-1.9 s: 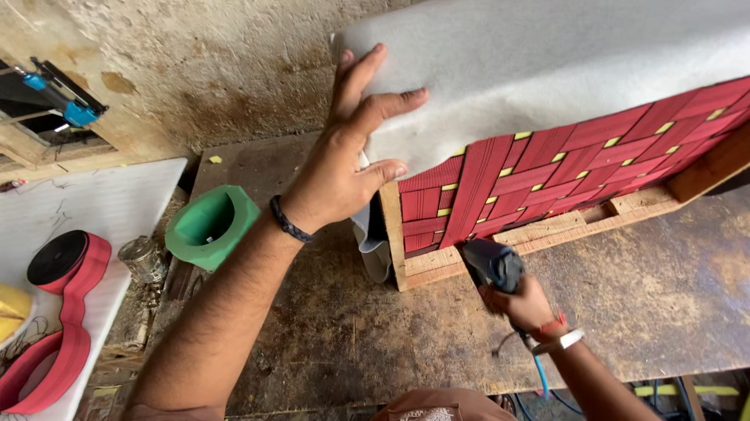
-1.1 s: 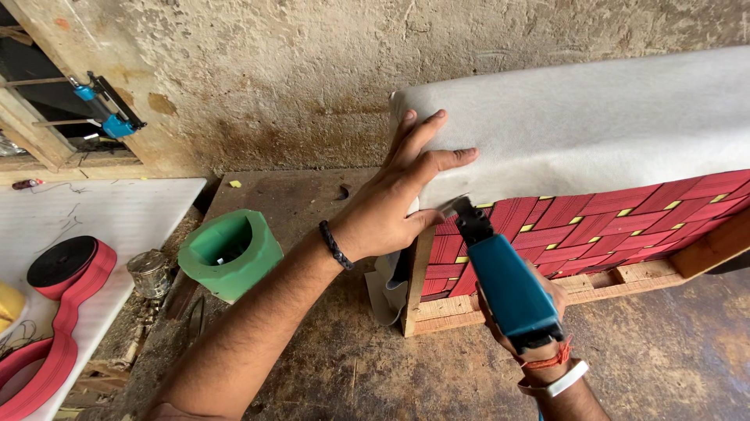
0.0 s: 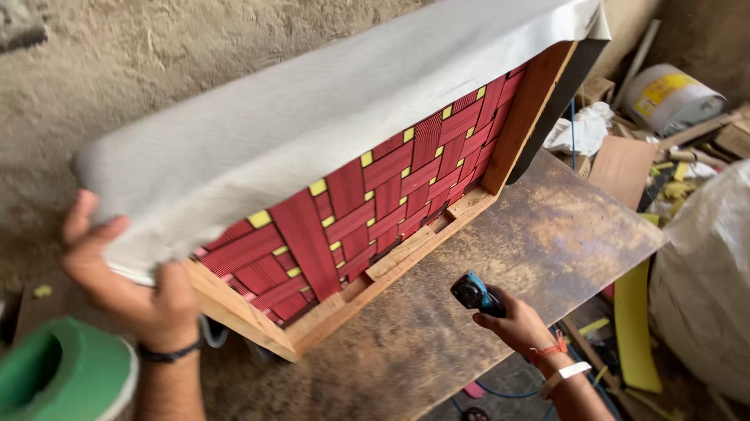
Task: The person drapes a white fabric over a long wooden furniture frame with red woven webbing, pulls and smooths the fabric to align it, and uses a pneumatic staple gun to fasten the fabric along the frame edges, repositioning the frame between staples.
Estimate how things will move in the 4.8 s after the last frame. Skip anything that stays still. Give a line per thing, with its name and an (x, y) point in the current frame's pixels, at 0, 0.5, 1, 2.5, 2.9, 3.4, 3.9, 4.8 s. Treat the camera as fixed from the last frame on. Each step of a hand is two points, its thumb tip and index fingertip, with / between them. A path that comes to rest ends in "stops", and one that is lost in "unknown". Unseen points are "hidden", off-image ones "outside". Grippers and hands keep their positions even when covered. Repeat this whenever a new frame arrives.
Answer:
blue pneumatic staple gun: (480, 296) (562, 256) (560, 269) stops
wooden frame with red webbing: (375, 199) (426, 175) (457, 171) outside outside outside hidden hidden
white fabric cover: (328, 105) (388, 100) (431, 77) outside hidden hidden hidden hidden
left hand: (156, 260)/(118, 228) (188, 268)/(173, 236) (168, 279)/(151, 250) unknown
right hand: (475, 318)/(484, 288) (559, 273)/(547, 244) (541, 200)/(530, 195) unknown

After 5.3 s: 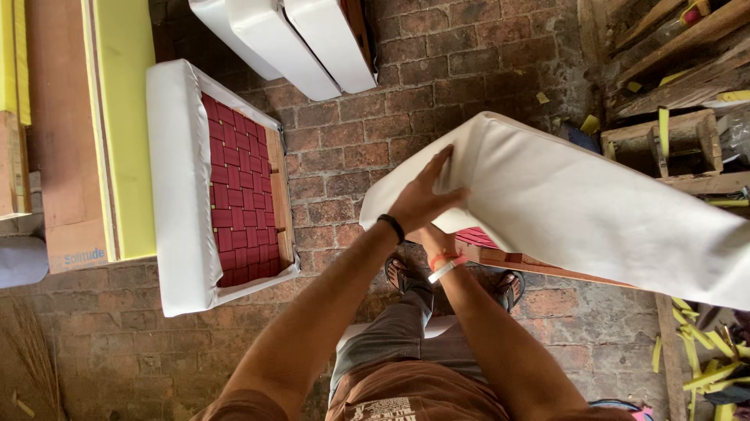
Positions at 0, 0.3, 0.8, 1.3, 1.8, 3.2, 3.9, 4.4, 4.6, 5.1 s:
wooden frame with red webbing: (539, 240) (517, 238) (442, 280) (431, 279) (403, 246) (445, 222) stops
white fabric cover: (562, 205) (540, 209) (450, 274) (445, 278) (420, 244) (516, 211) stops
left hand: (472, 201)/(446, 145) (397, 197)/(369, 158) (305, 244)/(284, 214) (437, 265)/(419, 217) (423, 229)/(397, 184) (673, 382)/(694, 379) outside outside outside (667, 297)/(659, 278)
right hand: (429, 188)/(432, 173) (387, 259)/(393, 244) (492, 271)/(490, 277) (562, 289)/(575, 291) (509, 254)/(529, 249) outside outside outside outside outside

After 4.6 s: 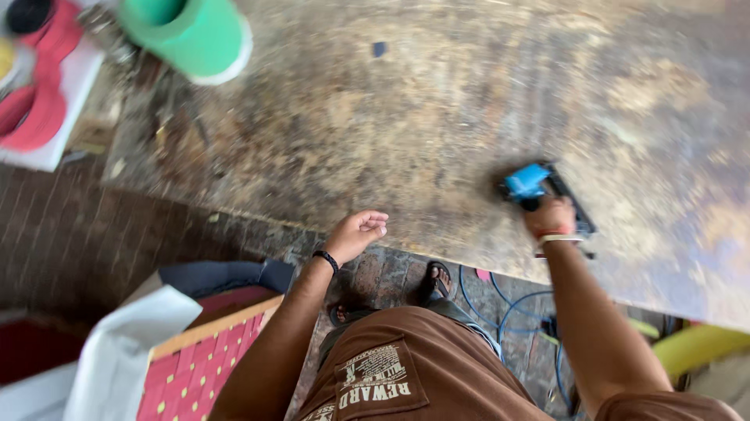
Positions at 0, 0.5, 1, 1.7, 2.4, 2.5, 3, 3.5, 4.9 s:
blue pneumatic staple gun: (544, 194) (285, 163) (165, 164) (82, 196) stops
wooden frame with red webbing: (205, 363) (205, 363) (205, 363) (136, 398) (116, 404) (100, 409) (93, 410) (114, 403) (159, 395)
white fabric cover: (123, 351) (123, 351) (123, 351) (50, 412) outside outside outside (50, 420) (121, 394)
left hand: (385, 229)/(386, 217) (223, 271)/(225, 262) (185, 298)/(187, 292) (163, 333)/(128, 335) (110, 347)/(109, 340) (96, 348)/(96, 343) (92, 349)/(89, 346) (117, 333)/(126, 333) (135, 295)/(137, 279)
right hand: (519, 206)/(542, 199) (298, 185)/(312, 170) (199, 183)/(221, 164) (154, 253)/(146, 243) (141, 309)/(122, 316) (134, 326)/(99, 321) (107, 330)/(80, 331) (141, 311)/(134, 307) (197, 300)/(187, 302)

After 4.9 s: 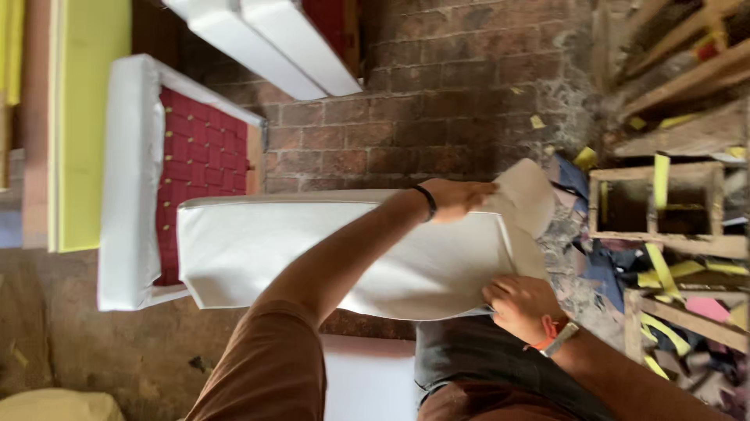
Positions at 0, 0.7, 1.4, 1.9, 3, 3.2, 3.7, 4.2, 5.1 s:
blue pneumatic staple gun: outside outside outside (506, 289) (531, 309) (499, 253) (425, 218) (403, 217) (419, 236)
wooden frame with red webbing: (352, 257) (351, 249) (368, 219) (350, 212) (357, 221) (346, 215) (337, 248) (346, 239) (344, 250)
white fabric cover: (357, 255) (346, 237) (347, 171) (352, 164) (341, 181) (337, 200) (322, 241) (339, 231) (340, 242)
left hand: (480, 207)/(495, 185) (474, 283)/(487, 256) (480, 198)/(480, 190) (492, 184)/(495, 166) (493, 153)/(489, 161) (450, 161)/(449, 168) (373, 218)/(379, 221) (326, 247)/(303, 206) (299, 285)/(314, 248)
right hand: (499, 307)/(494, 294) (500, 276)/(498, 274) outside (498, 283)/(497, 248) (524, 322)/(529, 273) (505, 274)/(529, 222) (441, 235)/(445, 192) (417, 230)/(413, 191) (427, 249)/(438, 226)

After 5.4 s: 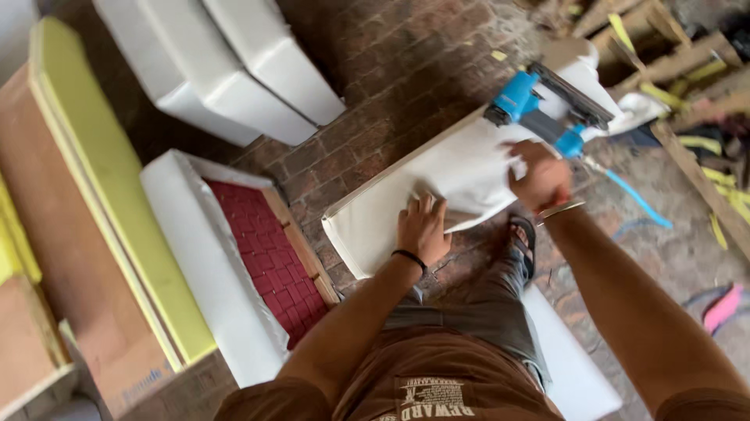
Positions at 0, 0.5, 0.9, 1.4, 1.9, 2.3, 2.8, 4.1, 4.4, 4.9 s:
blue pneumatic staple gun: (548, 111) (548, 111) (548, 111) (548, 111) (548, 111) (548, 111) (541, 126) (507, 243) (591, 134) (574, 116)
wooden frame with red webbing: (451, 187) (462, 175) (455, 178) (452, 196) (448, 191) (449, 193) (442, 193) (467, 181) (462, 177) (453, 180)
white fabric cover: (451, 178) (464, 166) (457, 173) (455, 187) (455, 182) (451, 182) (439, 175) (473, 148) (463, 164) (460, 170)
left hand: (443, 233)/(439, 201) (445, 209)/(438, 206) (444, 227)/(440, 220) (440, 136)/(436, 128) (454, 217)/(465, 181) (447, 225)/(465, 182) (436, 209)/(460, 176) (433, 204)/(451, 168) (450, 222)/(463, 180) (447, 228)/(462, 190)
right hand: (511, 175)/(503, 149) (461, 225)/(460, 201) (459, 214)/(457, 210) (463, 225)/(463, 217) (457, 230)/(456, 226) (459, 228)/(456, 223) (509, 152)/(541, 109) (513, 239)/(494, 238) (558, 173)/(578, 158) (539, 148)/(561, 119)

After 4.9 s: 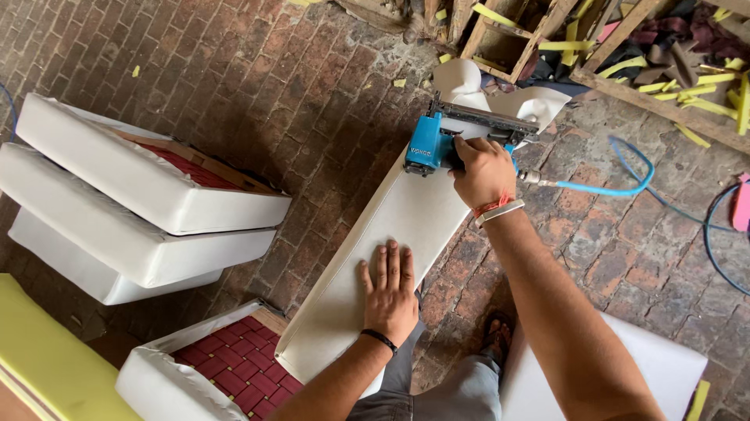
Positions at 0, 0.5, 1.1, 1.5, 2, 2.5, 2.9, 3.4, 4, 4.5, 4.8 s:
blue pneumatic staple gun: (459, 140) (456, 140) (460, 153) (460, 153) (460, 153) (460, 153) (460, 153) (528, 151) (487, 214) (488, 217) (472, 241)
wooden frame with red webbing: (393, 240) (397, 244) (401, 248) (397, 260) (404, 246) (385, 240) (383, 249) (403, 230) (410, 231) (406, 235) (404, 233)
white fabric cover: (393, 228) (398, 233) (402, 237) (398, 249) (410, 241) (379, 234) (376, 244) (385, 223) (387, 214) stops
left hand: (411, 290)/(403, 249) (413, 291)/(404, 251) (420, 287)/(400, 237) (388, 182)/(394, 173) (422, 219)/(409, 180) (452, 223)/(455, 185) (438, 219)/(441, 181) (427, 217)/(437, 177) (414, 220)/(428, 178) (419, 220)/(430, 179) (425, 218)/(434, 178)
right hand: (452, 174)/(455, 139) (443, 169)/(449, 139) (484, 192)/(466, 185) (478, 196)/(465, 193) (470, 191)/(465, 192) (442, 174)/(447, 170) (448, 205)/(458, 203) (501, 183)/(529, 136) (490, 205)/(489, 213) (489, 210)/(486, 219) (473, 232)/(464, 235)

